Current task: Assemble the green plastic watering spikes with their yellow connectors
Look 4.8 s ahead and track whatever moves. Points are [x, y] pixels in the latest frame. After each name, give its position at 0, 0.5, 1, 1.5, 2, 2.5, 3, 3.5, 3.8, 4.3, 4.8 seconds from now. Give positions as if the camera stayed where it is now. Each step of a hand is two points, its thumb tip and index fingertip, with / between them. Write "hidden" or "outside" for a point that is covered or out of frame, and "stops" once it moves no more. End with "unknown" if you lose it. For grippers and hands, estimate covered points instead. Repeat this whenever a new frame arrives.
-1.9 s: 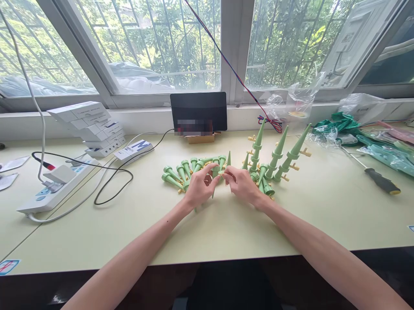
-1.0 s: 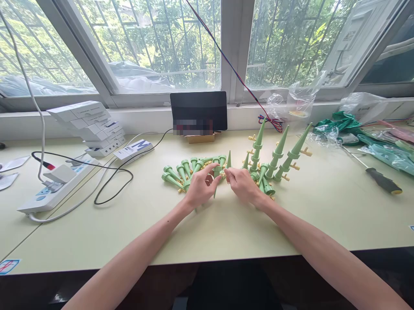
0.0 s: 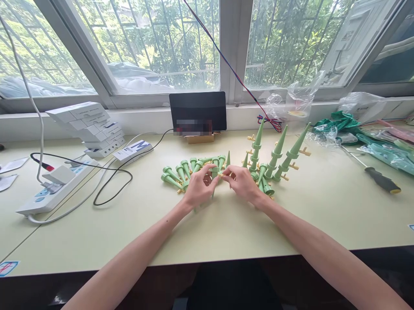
right hand: [222, 176]/[224, 179] [223, 175]/[225, 181] [224, 172]/[230, 182] [223, 170]/[230, 183] [222, 173]/[223, 177] [223, 174]/[224, 178] [225, 172]/[229, 179] [223, 172]/[224, 178] [223, 173]/[222, 176] [225, 170]/[225, 176] [226, 168]/[231, 178]

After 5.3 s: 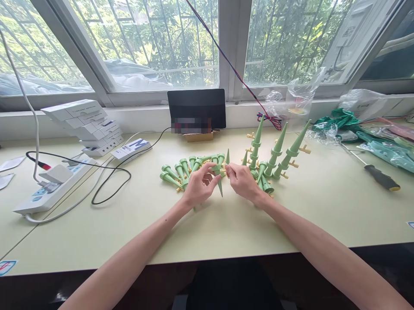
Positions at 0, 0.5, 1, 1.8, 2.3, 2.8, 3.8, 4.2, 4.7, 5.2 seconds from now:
right hand: [226, 166]/[231, 177] [225, 165]/[231, 180] [222, 168]/[227, 178] [222, 168]/[220, 169] [223, 168]/[226, 178] [222, 168]/[229, 180] [223, 168]/[221, 172] [224, 168]/[225, 176] [224, 168]/[230, 179] [225, 168]/[232, 179]

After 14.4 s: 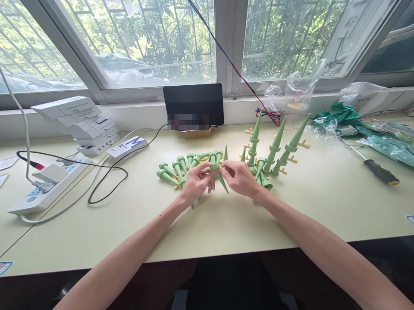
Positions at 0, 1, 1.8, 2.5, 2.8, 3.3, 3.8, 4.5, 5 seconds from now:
green plastic watering spike: [220, 177] [218, 175] [219, 176] [219, 177] [215, 178] [211, 176] [216, 186] [215, 192] [215, 192]
yellow valve connector: [222, 167] [220, 166] [222, 167] [221, 169] [220, 169] [216, 170] [221, 181] [222, 187] [222, 187]
left hand: [221, 173]/[218, 170] [219, 169]/[214, 168] [220, 172]/[218, 169] [220, 172]/[217, 169] [217, 168]/[214, 163] [216, 167]/[211, 162] [220, 177]/[217, 175] [215, 169]/[213, 176] [223, 182]/[220, 191]
right hand: [221, 169]/[226, 177] [220, 165]/[221, 170] [222, 163]/[234, 174] [221, 162]/[235, 175] [219, 162]/[232, 177] [223, 160]/[225, 173] [229, 163]/[225, 163] [232, 169]/[227, 168] [233, 171]/[227, 170]

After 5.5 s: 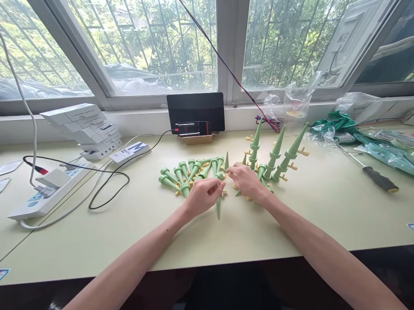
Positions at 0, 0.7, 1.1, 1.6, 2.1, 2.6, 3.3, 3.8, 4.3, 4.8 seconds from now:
green plastic watering spike: [219, 200] [219, 200] [219, 200] [219, 200] [219, 200] [219, 200] [216, 193] [210, 183] stops
yellow valve connector: [224, 194] [224, 194] [224, 194] [224, 194] [224, 194] [224, 194] [222, 186] [214, 176] stops
small yellow connector piece: [226, 171] [219, 175] [218, 174] [217, 173] [216, 175] [225, 166] [222, 167] [221, 172] [219, 174] [218, 174]
left hand: [224, 184]/[221, 193] [220, 181]/[219, 181] [219, 177]/[219, 181] [215, 174]/[215, 182] [214, 172]/[214, 182] [221, 182]/[218, 184] [219, 181]/[217, 182] [212, 172]/[211, 171] stops
right hand: [231, 174]/[225, 175] [221, 175]/[217, 178] [221, 173]/[219, 176] [220, 173]/[218, 176] [219, 174]/[217, 180] [227, 165]/[226, 170] [224, 168]/[223, 171] [223, 171]/[222, 175] [221, 175]/[221, 178] [219, 176]/[218, 176]

